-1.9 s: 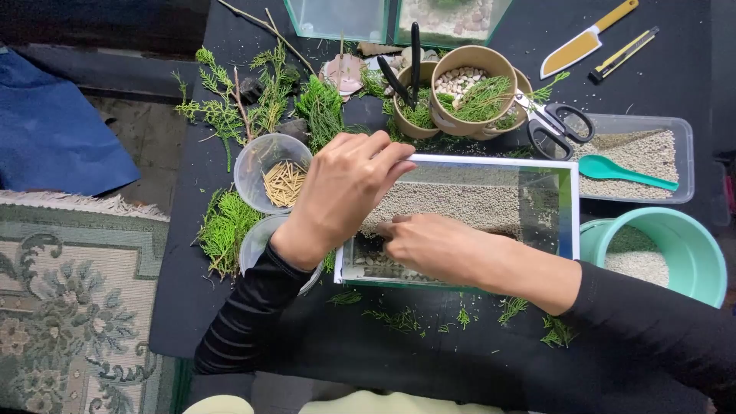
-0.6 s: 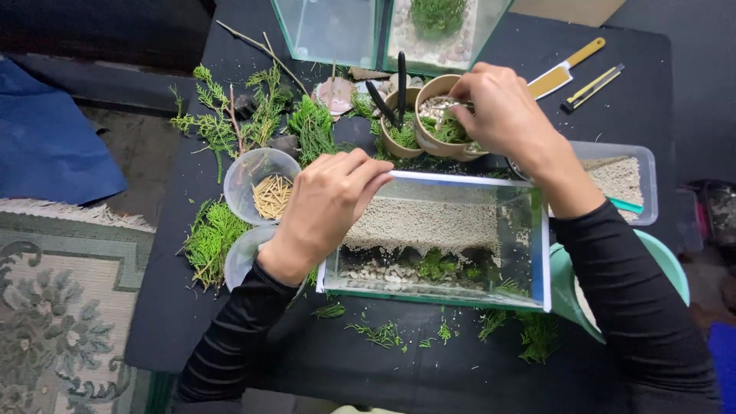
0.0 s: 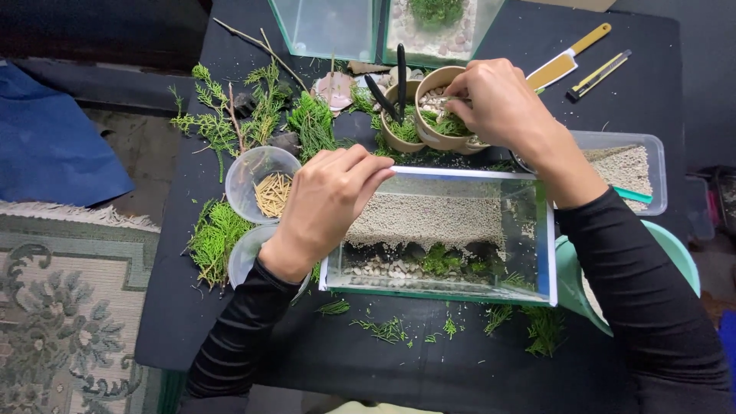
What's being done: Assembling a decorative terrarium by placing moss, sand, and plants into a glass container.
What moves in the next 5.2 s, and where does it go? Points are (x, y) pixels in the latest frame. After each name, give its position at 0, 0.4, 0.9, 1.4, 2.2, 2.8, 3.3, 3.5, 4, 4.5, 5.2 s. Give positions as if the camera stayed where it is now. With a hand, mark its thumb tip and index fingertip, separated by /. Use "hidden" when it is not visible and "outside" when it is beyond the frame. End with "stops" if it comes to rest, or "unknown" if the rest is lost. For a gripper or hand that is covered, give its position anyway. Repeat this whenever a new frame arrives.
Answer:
metal tweezers: (446, 98) (447, 98) (452, 97) (469, 94) (464, 96) (462, 96) (473, 96) (469, 98) (469, 101) (451, 198) hidden
right hand: (446, 107)/(448, 95) (448, 105)/(448, 94) (451, 107)/(451, 96) (463, 99)/(463, 87) (455, 107)/(457, 90) (455, 105)/(456, 89) (466, 106)/(467, 91) (462, 107)/(463, 93) (464, 108)/(467, 96) (455, 209)/(431, 196) (385, 262)/(389, 261)

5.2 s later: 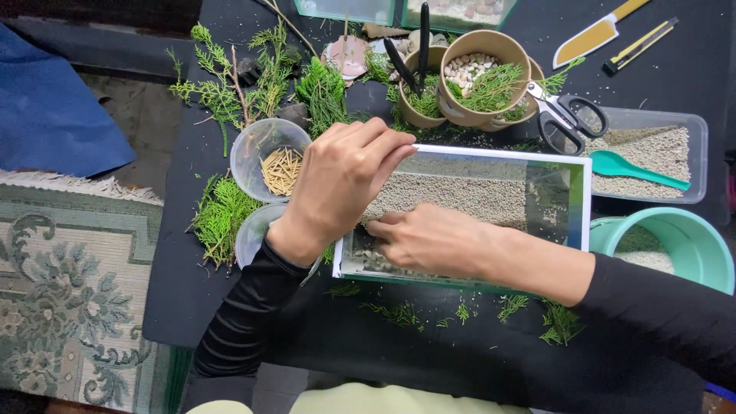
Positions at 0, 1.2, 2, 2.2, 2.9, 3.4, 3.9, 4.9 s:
right hand: (399, 244)/(403, 243) (402, 241)/(412, 244) (396, 241)/(417, 248) (398, 247)/(417, 249) (399, 239)/(418, 246) (397, 242)/(394, 238) (406, 237)/(416, 238) (429, 225)/(409, 237)

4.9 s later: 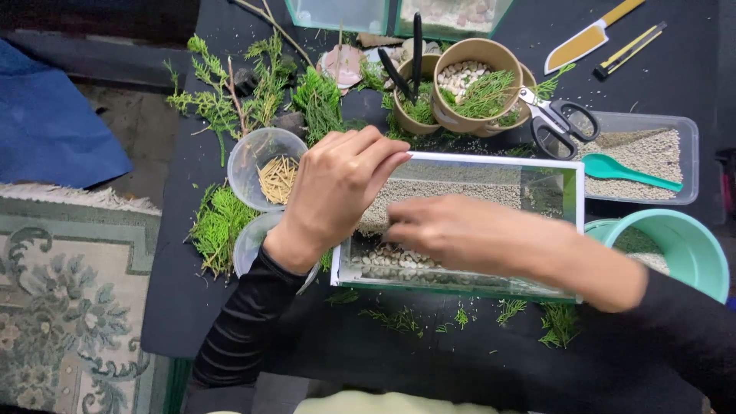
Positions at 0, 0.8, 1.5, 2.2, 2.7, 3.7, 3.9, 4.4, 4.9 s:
metal tweezers: hidden (467, 66) (480, 67) hidden hidden hidden hidden (489, 68) (483, 75)
right hand: (425, 231)/(405, 243) (474, 77)/(469, 56) (476, 78)/(472, 61) (519, 150)/(477, 135) (398, 238)/(397, 249) (411, 236)/(386, 241) (514, 158)/(436, 170) (487, 80)/(483, 60) (477, 86)/(474, 67)

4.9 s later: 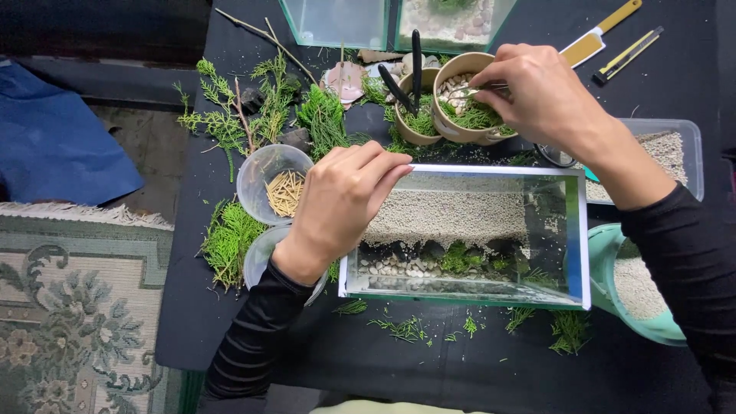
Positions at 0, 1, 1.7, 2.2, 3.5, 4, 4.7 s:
metal tweezers: (483, 89) hidden hidden hidden hidden (530, 79) (483, 88)
right hand: (477, 100)/(473, 81) (489, 174)/(464, 163) (396, 256)/(396, 253) (391, 259)/(407, 260) (406, 253)/(387, 249) (516, 89)/(515, 74) (478, 98)/(482, 84)

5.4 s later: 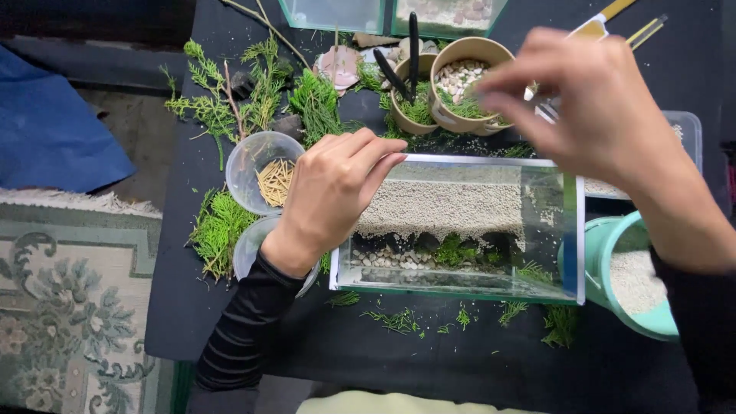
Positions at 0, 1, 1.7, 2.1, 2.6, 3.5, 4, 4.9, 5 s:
white-rimmed glass tank: (457, 225) (457, 225) (457, 225) (457, 225) (457, 225) (461, 227) (467, 234) (461, 245) (462, 244)
metal tweezers: (541, 106) hidden hidden hidden hidden (596, 177) (605, 204) (611, 297) (641, 291)
left hand: (400, 159)/(400, 146) (398, 159)/(396, 145) (398, 161)/(396, 147) (399, 160)/(397, 147) (401, 160)/(397, 145) (367, 229)/(343, 176) (352, 220)/(357, 172) (383, 159)/(388, 129) (388, 156)/(387, 127)
right hand: (478, 99)/(475, 92) (399, 262)/(397, 254) (394, 270)/(397, 257) (393, 269)/(400, 258) (417, 252)/(398, 246) (551, 173)/(563, 152) (548, 197)/(570, 196) (563, 287)/(568, 264) (592, 270)/(618, 238)

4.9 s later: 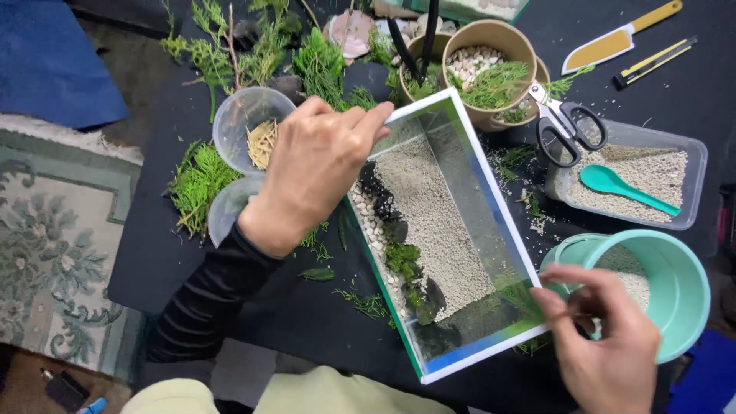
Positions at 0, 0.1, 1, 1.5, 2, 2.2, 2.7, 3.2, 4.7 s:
metal tweezers: (582, 310) (613, 309) (502, 65) (495, 70) (499, 134) hidden hidden hidden (487, 55)
left hand: (376, 135)/(386, 103) (382, 132)/(385, 101) (383, 135)/(381, 106) (384, 134)/(380, 107) (387, 134)/(380, 109) (385, 133)/(381, 107) (384, 130)/(371, 101) (385, 130)/(373, 106) (383, 127)/(369, 121)
right hand: (536, 294)/(546, 272) (568, 282)/(600, 253) (497, 79)/(499, 57) (492, 84)/(492, 63) (519, 130)/(471, 131) (436, 185)/(406, 182) (380, 174)/(388, 185) (383, 175)/(388, 187) (488, 70)/(484, 43)

